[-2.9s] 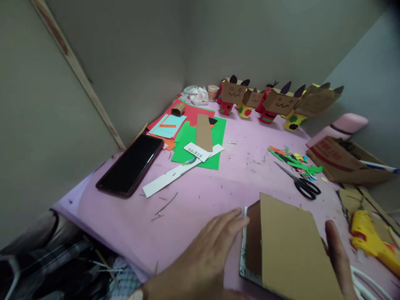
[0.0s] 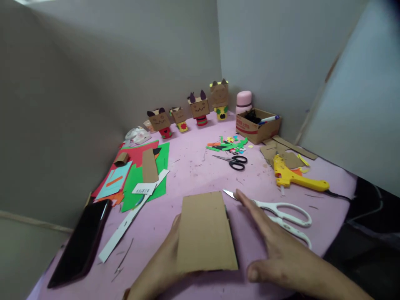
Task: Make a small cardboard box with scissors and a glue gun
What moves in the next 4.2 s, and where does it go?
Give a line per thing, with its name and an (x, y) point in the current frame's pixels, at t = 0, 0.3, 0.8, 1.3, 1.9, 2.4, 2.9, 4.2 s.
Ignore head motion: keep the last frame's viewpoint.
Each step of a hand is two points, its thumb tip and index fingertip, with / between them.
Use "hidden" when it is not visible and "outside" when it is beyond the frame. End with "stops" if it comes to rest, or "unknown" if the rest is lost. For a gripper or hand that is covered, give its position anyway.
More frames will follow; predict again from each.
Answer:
small cardboard house-shaped box: (206, 233) (197, 242) (198, 258) (196, 259) (199, 249) (217, 236) (220, 240) (219, 256)
left hand: (211, 258)/(202, 206) (215, 267)/(205, 209) (178, 267)/(172, 215) (169, 249)/(162, 215) (180, 229)/(174, 191) (227, 209)/(212, 184) (231, 209)/(217, 183) (249, 208)/(216, 179)
right hand: (241, 276)/(238, 194) (190, 239)/(190, 189) (173, 241)/(181, 199) (177, 241)/(184, 201) (235, 186)/(236, 163) (275, 201)/(266, 178) (262, 230)/(246, 200) (287, 264)/(259, 224)

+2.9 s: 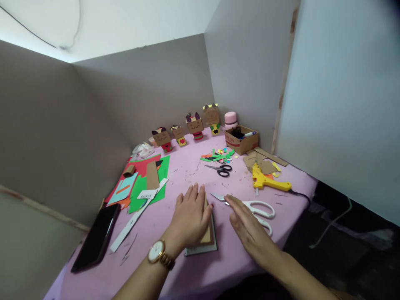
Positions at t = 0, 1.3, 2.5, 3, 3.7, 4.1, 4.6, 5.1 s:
small cardboard house-shaped box: (203, 229) (201, 238) (190, 235) (189, 243) (193, 242) (192, 241) (196, 234) (196, 235)
left hand: (211, 205)/(204, 187) (220, 202)/(203, 183) (162, 197)/(167, 180) (160, 215)/(167, 199) (181, 213)/(176, 194) (175, 209)/(173, 193) (208, 214)/(200, 193) (213, 213)/(194, 185)
right hand: (228, 216)/(224, 198) (239, 235)/(231, 215) (200, 208)/(207, 189) (176, 221)/(180, 199) (182, 226)/(178, 203) (179, 212)/(177, 198) (204, 191)/(204, 185) (219, 201)/(216, 200)

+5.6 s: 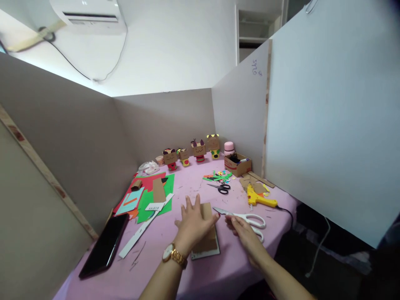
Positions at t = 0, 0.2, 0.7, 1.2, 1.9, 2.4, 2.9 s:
small cardboard house-shaped box: (205, 233) (204, 233) (196, 231) (205, 248) (206, 248) (206, 250) (203, 254)
left hand: (218, 215)/(199, 195) (208, 221)/(193, 196) (184, 228)/(191, 227) (174, 232)/(170, 220) (229, 232)/(214, 211) (230, 229)/(212, 209) (233, 238)/(212, 212)
right hand: (230, 214)/(224, 216) (231, 216)/(225, 219) (204, 214)/(206, 201) (207, 207)/(205, 200) (248, 202)/(245, 200) (243, 220)/(240, 216) (246, 225)/(242, 216)

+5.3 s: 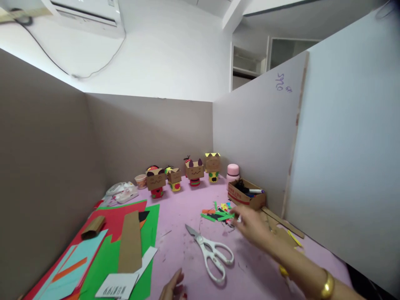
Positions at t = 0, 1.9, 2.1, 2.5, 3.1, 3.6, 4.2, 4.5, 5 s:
thin cardboard sliver: hidden (167, 241) (164, 265) outside outside outside stops
right hand: (231, 220)/(231, 215) (163, 242)/(164, 238) (164, 279)/(168, 284) (183, 296)/(180, 293) (201, 282)/(199, 281) (204, 280)/(201, 275) (203, 283)/(201, 279) stops

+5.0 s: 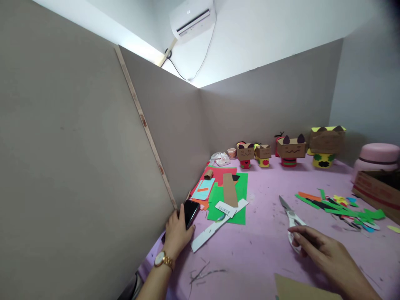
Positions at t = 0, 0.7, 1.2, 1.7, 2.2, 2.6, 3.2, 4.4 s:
small cardboard house-shaped box: (303, 290) (303, 290) (303, 290) outside outside outside outside outside
large white-handled scissors: (293, 220) (293, 220) (293, 220) (293, 220) (306, 217) (323, 222) (322, 221) (328, 222)
left hand: (191, 224)/(182, 205) (253, 218)/(248, 207) (264, 231)/(261, 209) outside outside/(347, 293) outside unknown
right hand: (293, 233)/(288, 232) (301, 231)/(297, 230) (302, 228)/(296, 227) (309, 218)/(308, 214) (302, 225)/(304, 217) (320, 227)/(320, 219) (318, 226)/(320, 220) (319, 216)/(317, 212)

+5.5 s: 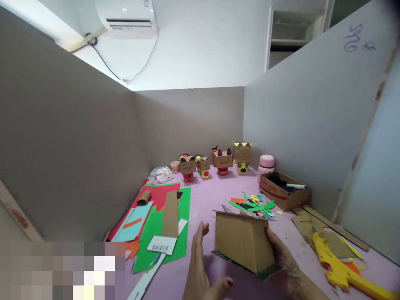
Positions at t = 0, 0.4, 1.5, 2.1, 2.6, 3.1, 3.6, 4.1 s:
small cardboard house-shaped box: (244, 243) (245, 263) (247, 272) (244, 267) (241, 263) (242, 257) (241, 262) (237, 257)
left hand: (225, 278)/(202, 227) (235, 287)/(216, 237) (238, 294)/(223, 241) outside/(208, 234) outside/(187, 232) (236, 294)/(205, 226) (233, 291)/(209, 230) (229, 281)/(206, 232)
right hand: (266, 226)/(248, 225) (265, 243)/(241, 221) (267, 255)/(240, 223) unknown

